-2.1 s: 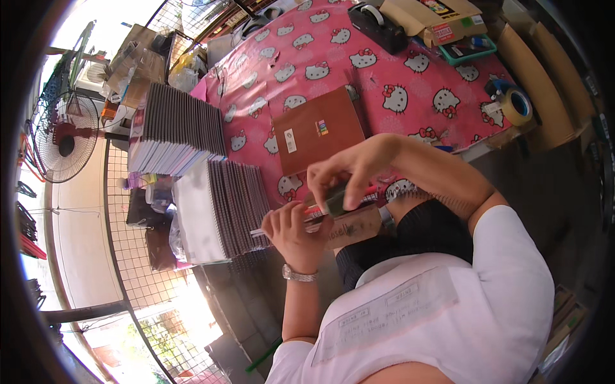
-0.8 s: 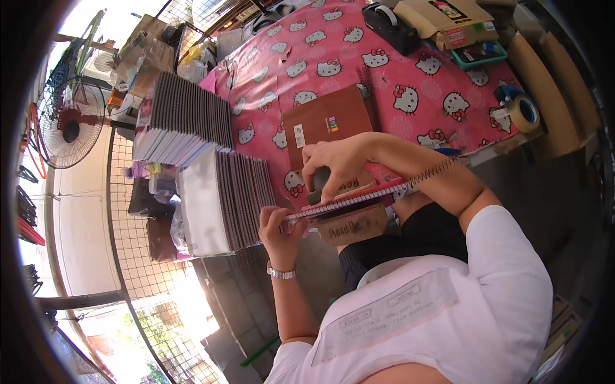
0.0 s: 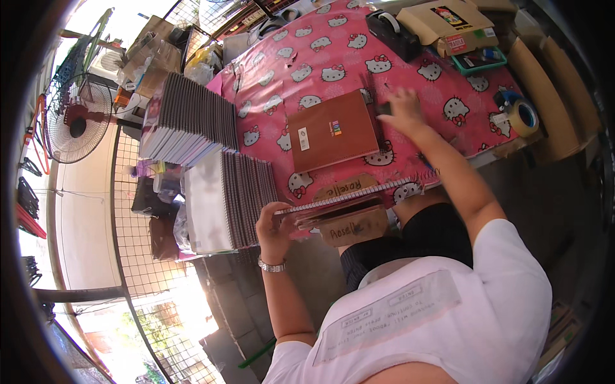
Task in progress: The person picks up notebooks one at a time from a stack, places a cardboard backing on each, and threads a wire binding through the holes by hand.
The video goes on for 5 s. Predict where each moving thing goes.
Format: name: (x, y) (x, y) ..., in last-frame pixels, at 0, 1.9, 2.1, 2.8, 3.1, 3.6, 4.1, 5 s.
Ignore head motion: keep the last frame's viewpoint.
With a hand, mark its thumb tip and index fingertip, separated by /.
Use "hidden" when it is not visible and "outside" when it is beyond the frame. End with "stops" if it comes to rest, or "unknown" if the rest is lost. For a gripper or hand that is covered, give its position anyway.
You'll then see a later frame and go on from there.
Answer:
red notebook: (344, 200) (309, 183) (197, 198) (204, 206) stops
dark green rubber pad: (385, 109) (407, 108) stops
blue-handled pliers: (426, 161) (342, 217) (421, 162) hidden hidden (447, 161) stops
spiral wire coil: (356, 195) (297, 162) (157, 201) hidden hidden hidden hidden hidden
spiral wire coil: hidden hidden hidden (376, 97) (395, 96) (434, 118) (411, 137) (377, 149)
left hand: (293, 216)/(287, 208) (236, 211)/(231, 204) (167, 241)/(165, 235) (187, 242)/(186, 239) (190, 210)/(184, 207) (340, 161)/(340, 154) (339, 158)/(340, 152) (334, 150)/(335, 146)
right hand: (381, 122)/(386, 103) (348, 228)/(344, 202) (416, 168)/(417, 151) (380, 107)/(387, 105) (387, 96)/(389, 93) (427, 110)/(420, 96) (405, 122)/(399, 120) (366, 144)/(368, 146)

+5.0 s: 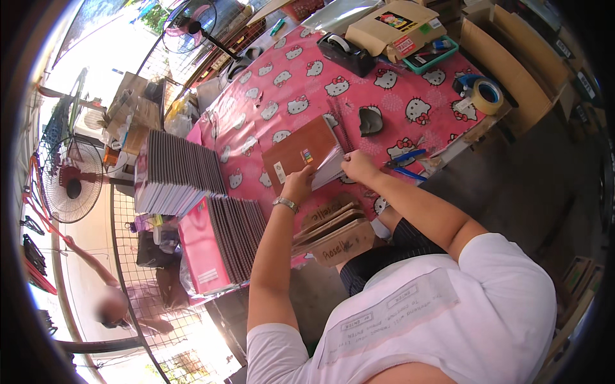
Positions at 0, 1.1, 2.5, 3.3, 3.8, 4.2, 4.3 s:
brown notebook: (303, 156) (293, 146) (299, 233) stops
spiral wire coil: (354, 165) (341, 141) (365, 194) (367, 202) (369, 208) (375, 209) (377, 205)
left hand: (313, 175)/(314, 172) (279, 161)/(276, 151) (343, 209)/(335, 208) (349, 218)/(347, 208) (349, 214)/(345, 207) (354, 218)/(349, 208) (356, 216)/(350, 205)
right hand: (342, 163)/(345, 165) (332, 128)/(326, 134) (363, 196)/(355, 196) (357, 137)/(356, 123) (363, 202)/(356, 201) (373, 215)/(356, 210) (373, 212)/(356, 205)

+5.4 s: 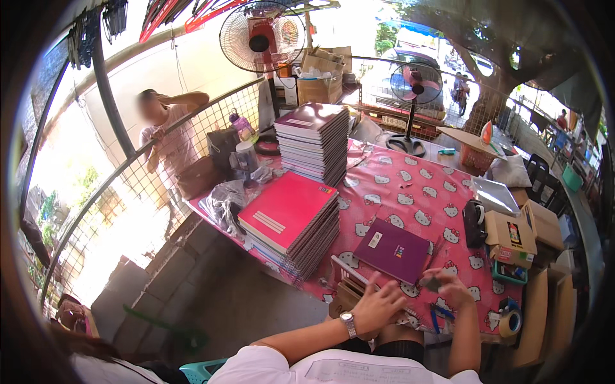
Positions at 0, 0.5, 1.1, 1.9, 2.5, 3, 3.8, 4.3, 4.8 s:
brown notebook: (357, 276) (356, 277) (352, 275) (374, 291) (374, 295) (377, 296) (380, 298) (372, 301) (374, 299)
dark green rubber pad: (431, 283) (417, 305) (416, 305) (414, 293) (399, 280) (398, 282) (395, 282) (389, 286) (383, 281)
spiral wire coil: hidden (421, 324) (420, 322) (420, 315) (414, 304) (409, 304) (401, 304) (405, 310) (394, 306)
left hand: (400, 314)/(403, 305) (392, 310)/(393, 298) (384, 309)/(392, 296) (381, 304)/(381, 286) (352, 284)/(347, 268) (358, 289)/(355, 273) (352, 283)/(354, 269) (345, 281)/(346, 270) (335, 278)/(342, 272)
right hand: (439, 292)/(430, 279) (426, 314)/(406, 300) (420, 317)/(404, 299) (409, 309)/(395, 290) (399, 297)/(384, 279) (409, 302)/(391, 285) (394, 298)/(380, 283) (388, 299)/(370, 282) (378, 289)/(360, 272)

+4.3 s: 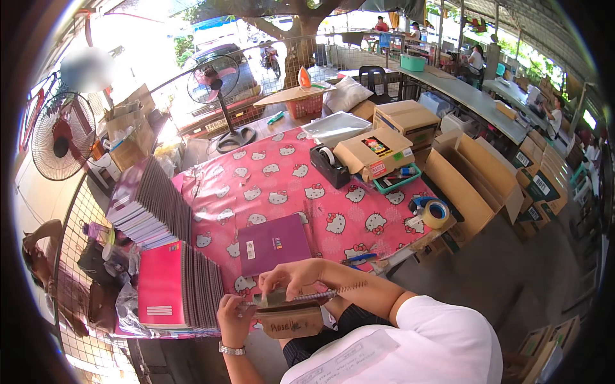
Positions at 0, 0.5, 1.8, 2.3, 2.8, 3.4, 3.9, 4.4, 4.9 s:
brown notebook: (288, 304) (290, 301) (292, 296) hidden hidden (346, 256) (345, 251) (314, 257) (304, 263)
dark green rubber pad: (272, 300) (268, 294) (346, 223) stops
blue-handled pliers: (358, 260) (358, 260) (358, 260) (361, 263) (381, 263) hidden hidden hidden (283, 296)
spiral wire coil: (315, 296) (308, 296) hidden hidden hidden hidden hidden hidden (298, 256)
left hand: (252, 308)/(244, 300) (243, 311)/(243, 303) (254, 278)/(255, 275) (326, 251)/(325, 248) (348, 249)/(347, 246) (352, 251)/(351, 247) (346, 251)/(345, 248) (287, 270)/(286, 264) (260, 299)/(259, 293)
right hand: (291, 300)/(265, 297) (279, 296)/(255, 293) (351, 267)/(358, 243) (340, 280)/(345, 251) (346, 278)/(348, 267) (305, 306)/(299, 291) (290, 297)/(285, 283) (281, 317)/(274, 300) (280, 311)/(272, 288)

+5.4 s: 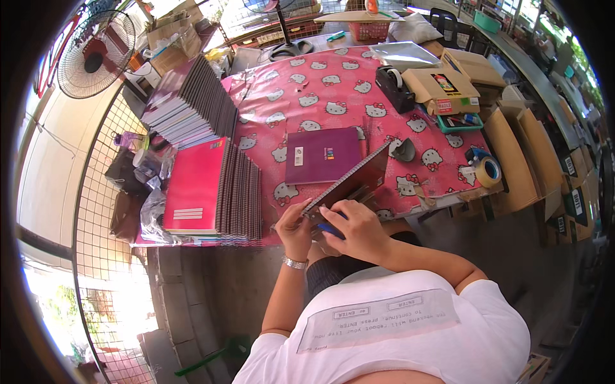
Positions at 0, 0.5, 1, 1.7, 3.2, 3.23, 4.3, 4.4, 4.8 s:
brown notebook: (354, 182) (216, 172) (160, 183) (191, 186) (215, 175) stops
purple notebook: (324, 156) (324, 156) (324, 156) (324, 156) (321, 156) (325, 153) (317, 129) (324, 130) (331, 197)
blue-handled pliers: (327, 227) (404, 187) (419, 184) (442, 180) stops
spiral wire coil: hidden hidden hidden (372, 141) (364, 181) (364, 182) (391, 157) (408, 168) (399, 178)
left hand: (306, 218)/(309, 200) (158, 206)/(153, 198) (176, 136)/(182, 131) (179, 174)/(173, 171) (318, 177)/(327, 166) (319, 177)/(329, 165) (302, 137)/(308, 127) (307, 122)/(314, 112) (327, 196)/(326, 191)
right hand: (328, 235)/(324, 211) (397, 199)/(401, 181) (396, 181)/(398, 166) (370, 152)/(376, 145) (343, 200)/(348, 195) (350, 186)/(355, 186) (389, 132)/(377, 134) (409, 140)/(397, 136) (384, 195)/(382, 171)

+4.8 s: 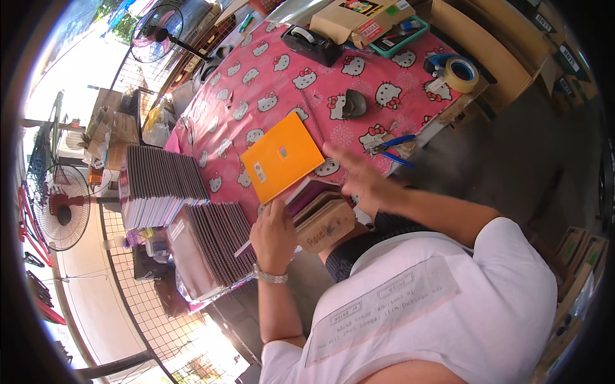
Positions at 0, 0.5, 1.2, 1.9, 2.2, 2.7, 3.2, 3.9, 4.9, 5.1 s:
purple notebook: (298, 204) (278, 223) (277, 228) (281, 231) (282, 233) (278, 230) (281, 233) (299, 221) (304, 220) (304, 221)
dark green rubber pad: (354, 105) (354, 105) (354, 105) (336, 207) (322, 195) (317, 205) (316, 214) (274, 208) stops
spiral wire coil: (349, 152) (336, 184) (334, 196) (343, 202) (348, 205) (358, 193) (376, 203) (330, 200) (326, 209) (322, 212)
left hand: (287, 213)/(285, 209) (308, 200)/(304, 195) (321, 205)/(314, 193) (318, 219)/(309, 213) (318, 224)/(307, 216) (320, 224)/(304, 216) (319, 227)/(298, 220) (278, 236)/(262, 233) (268, 238)/(258, 231) (268, 239)/(257, 230)
right hand: (340, 182)/(327, 155) (328, 182)/(315, 178) (328, 196)/(321, 183) (348, 199)/(313, 200) (345, 212)/(318, 213) (343, 211)/(313, 214) (331, 221)/(308, 216) (293, 219)/(275, 220) (292, 221)/(274, 221) (289, 224)/(270, 224)

